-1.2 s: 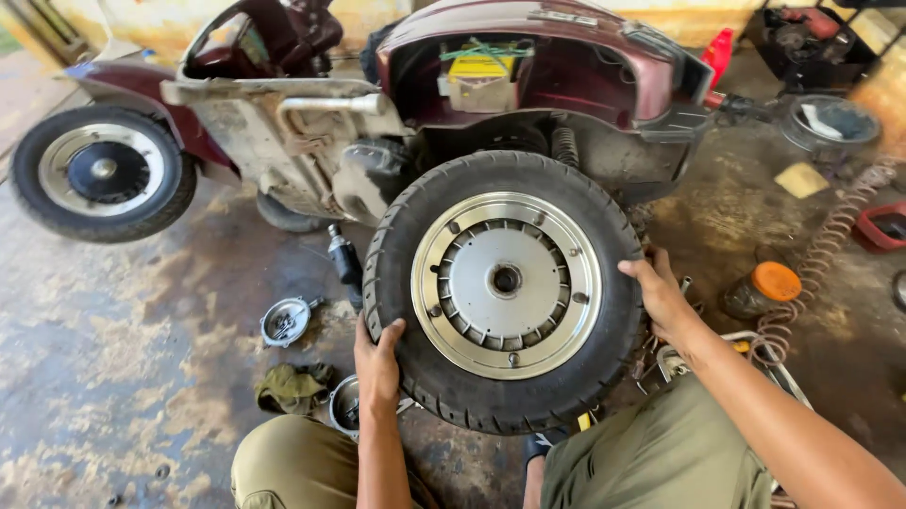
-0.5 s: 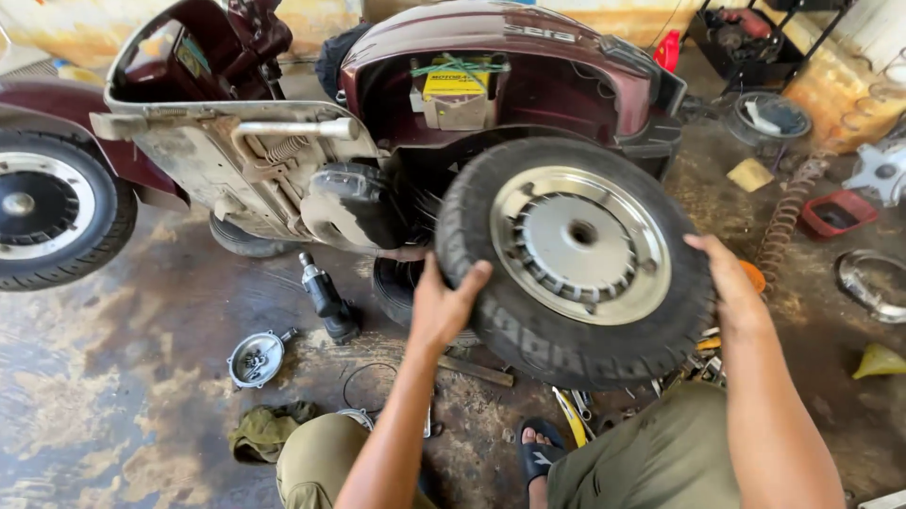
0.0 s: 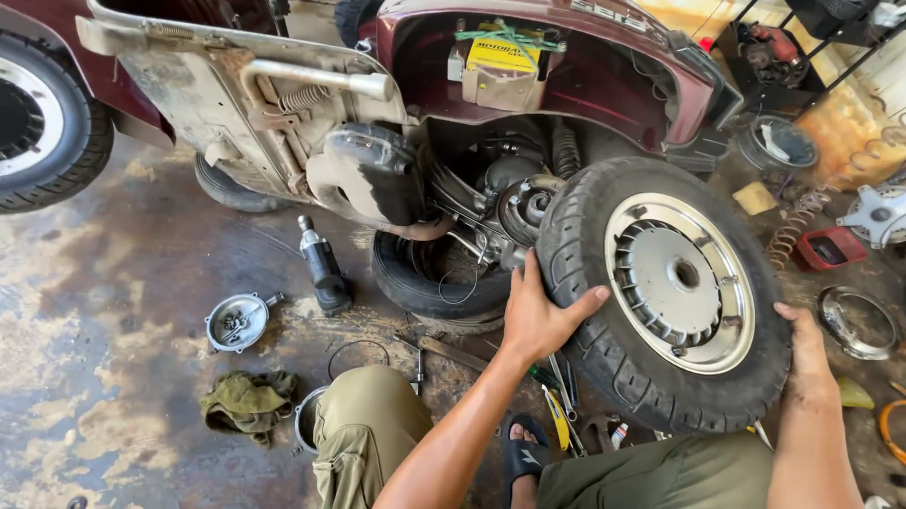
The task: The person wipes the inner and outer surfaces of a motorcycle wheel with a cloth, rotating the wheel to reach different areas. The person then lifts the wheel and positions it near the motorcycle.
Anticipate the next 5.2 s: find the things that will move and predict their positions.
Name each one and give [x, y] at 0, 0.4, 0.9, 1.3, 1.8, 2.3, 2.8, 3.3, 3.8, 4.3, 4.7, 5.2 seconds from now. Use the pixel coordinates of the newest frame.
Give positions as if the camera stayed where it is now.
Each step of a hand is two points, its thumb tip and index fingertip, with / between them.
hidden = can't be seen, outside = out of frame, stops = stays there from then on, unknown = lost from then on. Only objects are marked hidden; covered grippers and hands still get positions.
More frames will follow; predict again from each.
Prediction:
scooter wheel with black tire and silver hub: [668, 290] [650, 291] [645, 279] [628, 264] [614, 248] [611, 244] [599, 251] [607, 250] [610, 252] [605, 243] [604, 231] [593, 221]
left hand: [603, 294]/[528, 252] [573, 272]/[522, 240] [560, 246]/[507, 225] [547, 210]/[500, 201] [517, 215]/[482, 204] [503, 230]/[477, 203] [483, 254]/[468, 224] [491, 251]/[468, 225] [499, 247]/[475, 224] [495, 249]/[472, 227] [496, 256]/[471, 227] [505, 255]/[467, 248]
right hand: [786, 308]/[767, 311] [769, 315]/[751, 315] [770, 311]/[749, 305] [740, 288]/[727, 296] [736, 269]/[737, 283] [732, 262]/[741, 267] [718, 276]/[724, 266] [732, 277]/[735, 266] [731, 275]/[734, 265] [728, 260]/[727, 251] [726, 229]/[721, 222] [706, 192]/[707, 198]

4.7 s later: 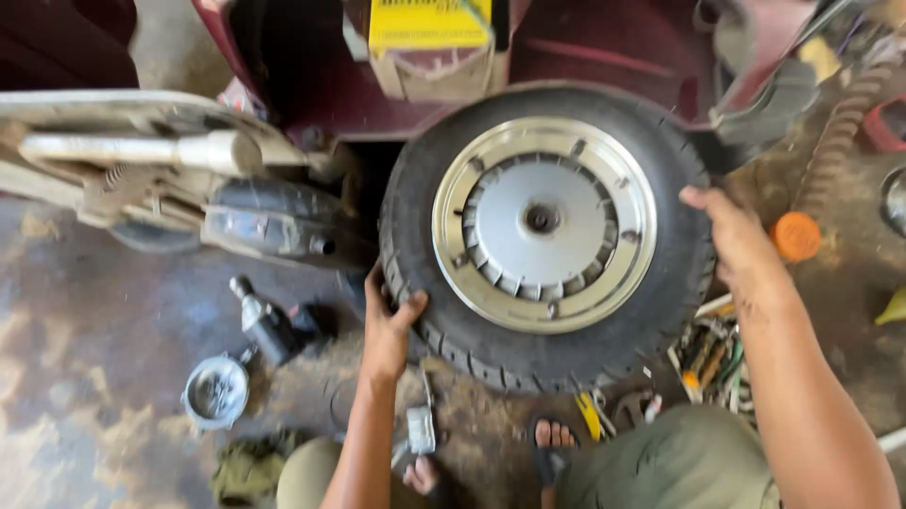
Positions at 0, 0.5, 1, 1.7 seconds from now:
scooter wheel with black tire and silver hub: [544, 232] [528, 221] stops
left hand: [419, 299]/[387, 259] [427, 297]/[390, 284] [395, 272]/[385, 285] [404, 270]/[382, 269]
right hand: [696, 197]/[692, 178] [665, 151]/[672, 147] [661, 191]/[692, 179] [654, 235]/[689, 229]

